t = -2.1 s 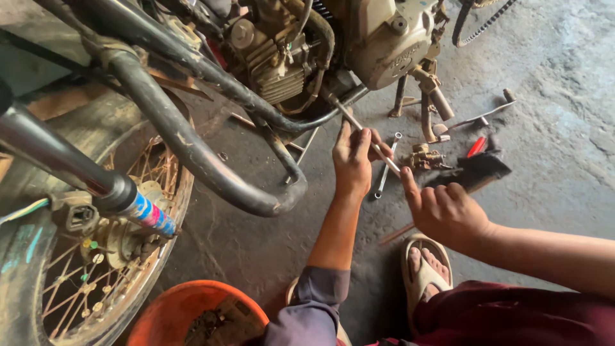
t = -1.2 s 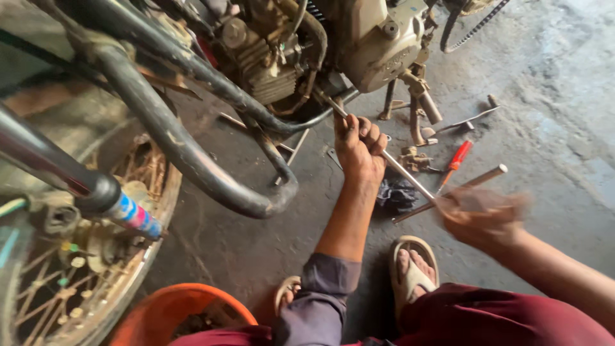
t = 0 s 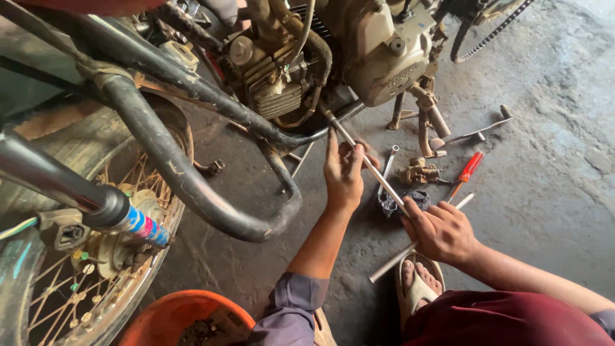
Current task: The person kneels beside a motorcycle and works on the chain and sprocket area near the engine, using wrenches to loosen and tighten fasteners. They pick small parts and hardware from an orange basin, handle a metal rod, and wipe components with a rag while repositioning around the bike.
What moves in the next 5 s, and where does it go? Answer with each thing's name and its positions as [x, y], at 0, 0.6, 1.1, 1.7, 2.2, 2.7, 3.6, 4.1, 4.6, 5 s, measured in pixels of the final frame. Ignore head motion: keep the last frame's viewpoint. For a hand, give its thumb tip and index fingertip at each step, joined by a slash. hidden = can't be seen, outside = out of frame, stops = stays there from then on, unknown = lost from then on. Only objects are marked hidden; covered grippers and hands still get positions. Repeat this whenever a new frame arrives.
T-handle socket wrench: [383, 183] [380, 185] [366, 167] [368, 171] [397, 188] [395, 178] [386, 156] [362, 229] [291, 183] [291, 183]
dark cloth rag: [402, 202] [402, 202] [402, 202] [402, 202] [402, 202] [402, 202] [402, 202] [402, 202] [407, 191] [384, 203]
left hand: [358, 147]/[332, 122] [370, 172]/[370, 149] [433, 240]/[447, 224] [432, 237]/[438, 227] [383, 146]/[387, 135] [406, 156]/[426, 135] [438, 212]/[465, 190] [392, 246]/[395, 244] [354, 218]/[352, 211] [371, 215]/[377, 201]
right hand: [406, 218]/[407, 198] [407, 214]/[405, 193] [401, 228]/[398, 208] [390, 236]/[391, 216] [412, 214]/[415, 191] [422, 205]/[421, 182] [437, 216]/[435, 201] [408, 266]/[392, 249] [390, 220]/[383, 204] [375, 234]/[361, 204]

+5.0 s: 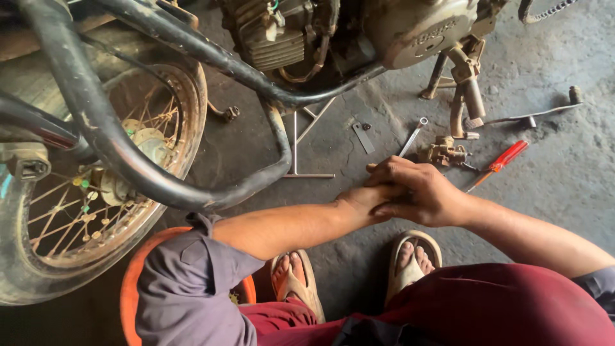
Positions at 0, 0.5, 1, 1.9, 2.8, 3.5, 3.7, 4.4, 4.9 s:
T-handle socket wrench: [295, 152] [295, 152] [282, 132] [265, 105] [248, 80] stops
dark cloth rag: [386, 190] [395, 178] [409, 186] [409, 186] [297, 202] [284, 198] [284, 198] [355, 196] [361, 242]
red-handled screwdriver: [503, 161] [503, 161] [503, 161] [503, 161] [500, 156] [457, 200] [447, 211] [365, 166] [311, 135]
silver ring spanner: [409, 142] [409, 142] [409, 142] [409, 142] [409, 142] [341, 149] [294, 120] hidden hidden
orange basin of small parts: [144, 274] [144, 274] [144, 274] [144, 274] [144, 274] [144, 274] [144, 274] [144, 274] [175, 247]
left hand: [387, 191]/[396, 178] [284, 216]/[283, 200] [241, 293]/[240, 291] [291, 116]/[288, 115] [357, 177]/[355, 171] [354, 163]/[341, 160] [324, 139]/[303, 133] [351, 179]/[361, 180] [230, 218]/[220, 232]
right hand: [375, 218]/[366, 184] [378, 176]/[381, 171] [323, 220]/[316, 216] [430, 260]/[409, 248] [494, 179]/[478, 164] [450, 191]/[447, 171] [413, 195]/[406, 188] [352, 204]/[345, 187] [371, 254]/[364, 238]

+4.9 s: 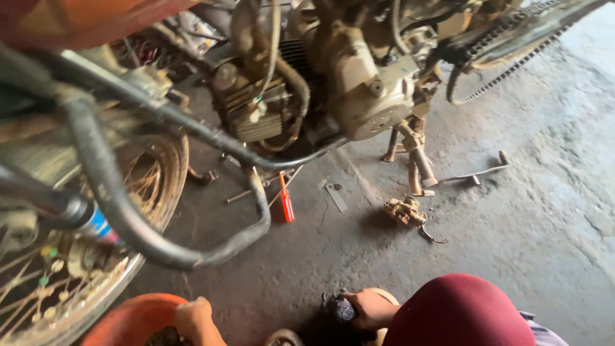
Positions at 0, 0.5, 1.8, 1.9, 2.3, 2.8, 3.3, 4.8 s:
dark cloth rag: [340, 309] [340, 299] [410, 281] [404, 282] [403, 272] [419, 280] stops
orange basin of small parts: [142, 329] [190, 302] outside [191, 329] [242, 242] [251, 226] stops
small toothed sprocket: outside outside outside outside outside [227, 298] [273, 240] outside
left hand: [202, 291]/[190, 308] [186, 260]/[167, 268] [248, 270]/[236, 269] [255, 259]/[245, 255] [299, 194]/[298, 183] [286, 208]/[284, 209] [290, 228]/[286, 222] [516, 132]/[506, 140]
right hand: [351, 322]/[343, 305] [345, 312]/[342, 296] [417, 294]/[402, 276] [411, 293]/[399, 275] [418, 284]/[417, 276] [416, 274]/[407, 259] [407, 277]/[402, 263] [524, 130]/[515, 136]

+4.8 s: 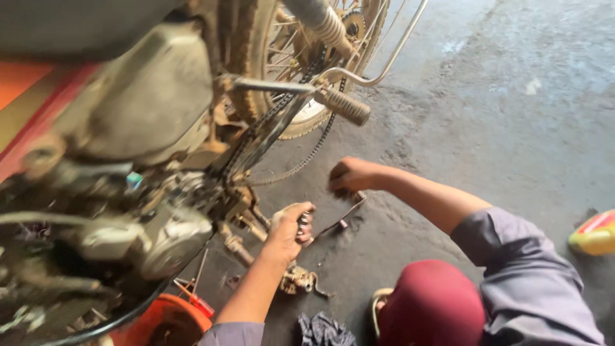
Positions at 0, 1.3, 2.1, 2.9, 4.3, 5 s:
small toothed sprocket: [304, 226] hidden hidden [214, 206] [196, 201] [193, 203]
left hand: [310, 199]/[310, 206] [293, 50]/[278, 34] [333, 205]/[296, 184] [244, 195]/[235, 191] [194, 202]/[192, 198] [200, 199]/[198, 191]

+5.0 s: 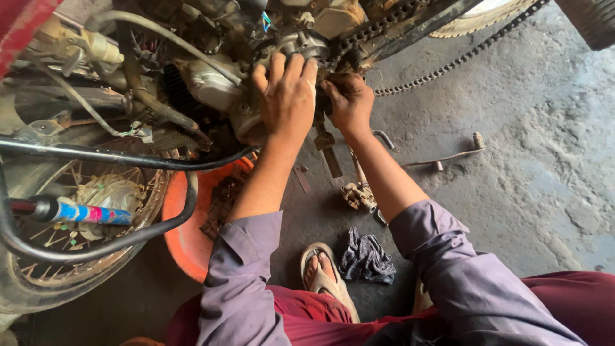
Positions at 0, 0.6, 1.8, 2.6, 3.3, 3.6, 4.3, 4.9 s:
dark cloth rag: [367, 259] [367, 259] [367, 259] [367, 259] [367, 259] [367, 259] [367, 259] [331, 224]
left hand: [311, 74]/[312, 63] [307, 75]/[310, 61] [305, 74]/[302, 71] [301, 70]/[299, 70] [304, 76]/[295, 70] [306, 77]/[296, 73] [314, 95]/[301, 80] [326, 237]/[332, 238]
right hand: [325, 85]/[331, 82] [327, 83]/[332, 78] [327, 80]/[333, 67] [323, 84]/[329, 77] [395, 51]/[390, 54] [368, 79]/[373, 83] [338, 172]/[345, 171] [345, 238]/[335, 225]

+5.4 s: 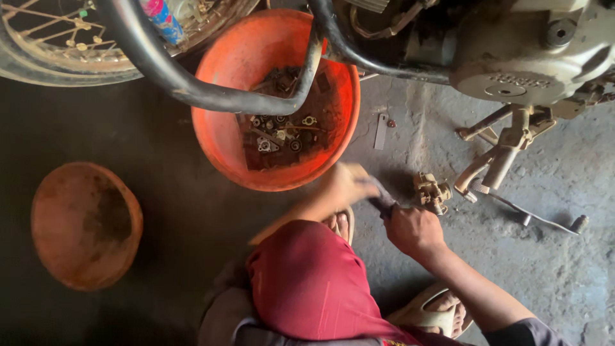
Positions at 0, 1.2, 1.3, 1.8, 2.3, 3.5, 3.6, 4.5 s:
dark cloth rag: [381, 198] [412, 242] stops
small metal retainer plate: hidden [446, 161] [474, 162] hidden hidden hidden hidden hidden
left hand: [373, 188]/[369, 180] [448, 156]/[442, 159] [481, 159]/[469, 161] [597, 99]/outside [611, 44]/[610, 33] [607, 38]/[597, 32] stops
right hand: [388, 219]/[402, 230] [454, 177]/[449, 159] [483, 171]/[472, 159] [577, 117]/[575, 108] [599, 61]/[595, 57] [572, 69]/[606, 62] [570, 67]/[604, 61] [579, 59]/[604, 54]

